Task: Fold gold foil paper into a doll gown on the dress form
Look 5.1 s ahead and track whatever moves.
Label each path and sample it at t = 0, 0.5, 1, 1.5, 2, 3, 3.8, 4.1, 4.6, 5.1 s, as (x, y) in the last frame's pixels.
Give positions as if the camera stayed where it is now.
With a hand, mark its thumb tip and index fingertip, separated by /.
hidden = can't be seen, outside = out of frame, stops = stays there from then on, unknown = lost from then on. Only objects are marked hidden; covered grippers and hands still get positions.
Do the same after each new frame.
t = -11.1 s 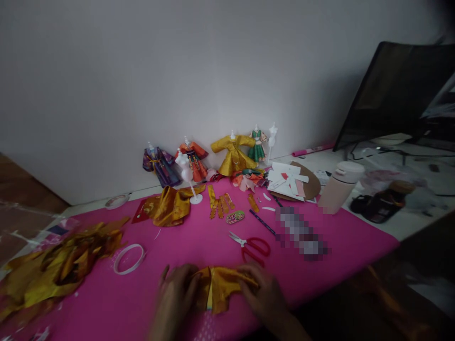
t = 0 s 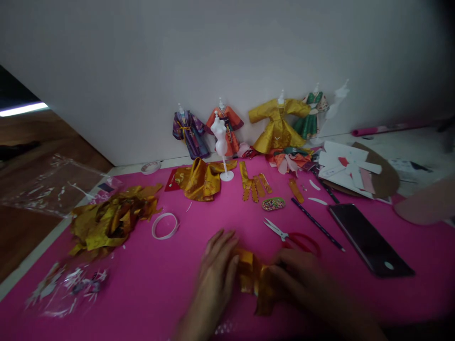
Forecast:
gold doll jacket with sleeves: (256, 275) (256, 279) (252, 280) (252, 281) (250, 282) (256, 276) (247, 269) (247, 269) (246, 272) (244, 272)
left hand: (234, 256)/(241, 242) (239, 259)/(243, 269) (242, 269)/(245, 280) (245, 272)/(248, 280) (248, 279)/(249, 288) (246, 288)/(237, 300) (249, 286)/(244, 291) (247, 281)/(245, 290) (241, 278)/(240, 292) (233, 274)/(231, 289)
right hand: (272, 265)/(276, 279) (274, 267)/(270, 271) (263, 286)/(260, 298) (261, 279)/(262, 293) (261, 283)/(265, 299) (278, 261)/(265, 241) (254, 279)/(247, 281) (254, 282)/(252, 289) (256, 281)/(257, 292) (266, 280)/(260, 286)

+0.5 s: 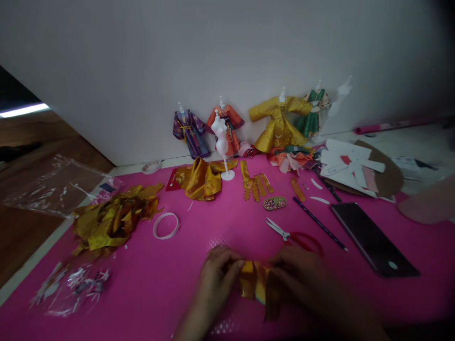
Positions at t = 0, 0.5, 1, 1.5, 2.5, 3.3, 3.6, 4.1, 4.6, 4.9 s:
gold doll jacket with sleeves: (257, 278) (253, 280) (254, 281) (251, 282) (257, 276) (248, 269) (249, 269) (247, 272) stops
left hand: (241, 259)/(244, 269) (244, 269)/(247, 279) (246, 272)/(249, 280) (250, 279)/(251, 288) (247, 288)/(238, 300) (251, 286)/(246, 291) (249, 281)/(246, 290) (243, 278)/(241, 292) (235, 274)/(233, 289) (234, 275)/(234, 286)
right hand: (276, 267)/(271, 271) (264, 286)/(262, 298) (262, 279)/(264, 293) (263, 283)/(267, 299) (280, 261)/(266, 241) (256, 279)/(249, 281) (256, 282)/(254, 289) (257, 281)/(258, 292) (268, 279)/(262, 286) (269, 283)/(266, 291)

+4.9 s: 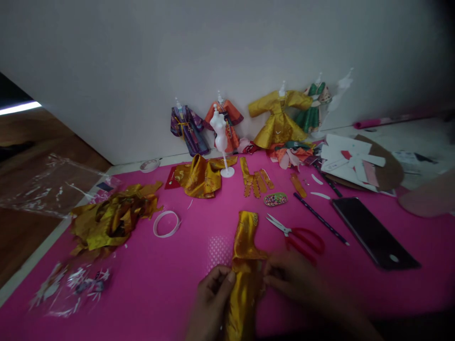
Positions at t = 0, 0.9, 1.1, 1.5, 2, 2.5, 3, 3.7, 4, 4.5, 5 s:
gold doll jacket with sleeves: (247, 268) (255, 261) (256, 260) (255, 261) (260, 263) (261, 264) stops
left hand: (237, 271)/(237, 283) (254, 275)/(255, 286) (249, 276)/(253, 275) (239, 272)/(246, 275) (250, 277)/(255, 282) (251, 279)/(256, 273) (247, 279)/(253, 277) (250, 278)/(252, 288) (247, 280)/(253, 284) (247, 285)/(255, 280) (263, 292)/(267, 298)
right hand: (271, 278)/(269, 286) (264, 277)/(265, 281) (265, 274)/(268, 283) (269, 274)/(273, 282) (275, 274)/(279, 282) (278, 267)/(283, 278) (279, 271)/(285, 284) (282, 271)/(290, 283) (281, 271)/(288, 284) (280, 272)/(286, 285) (276, 284)/(279, 294)

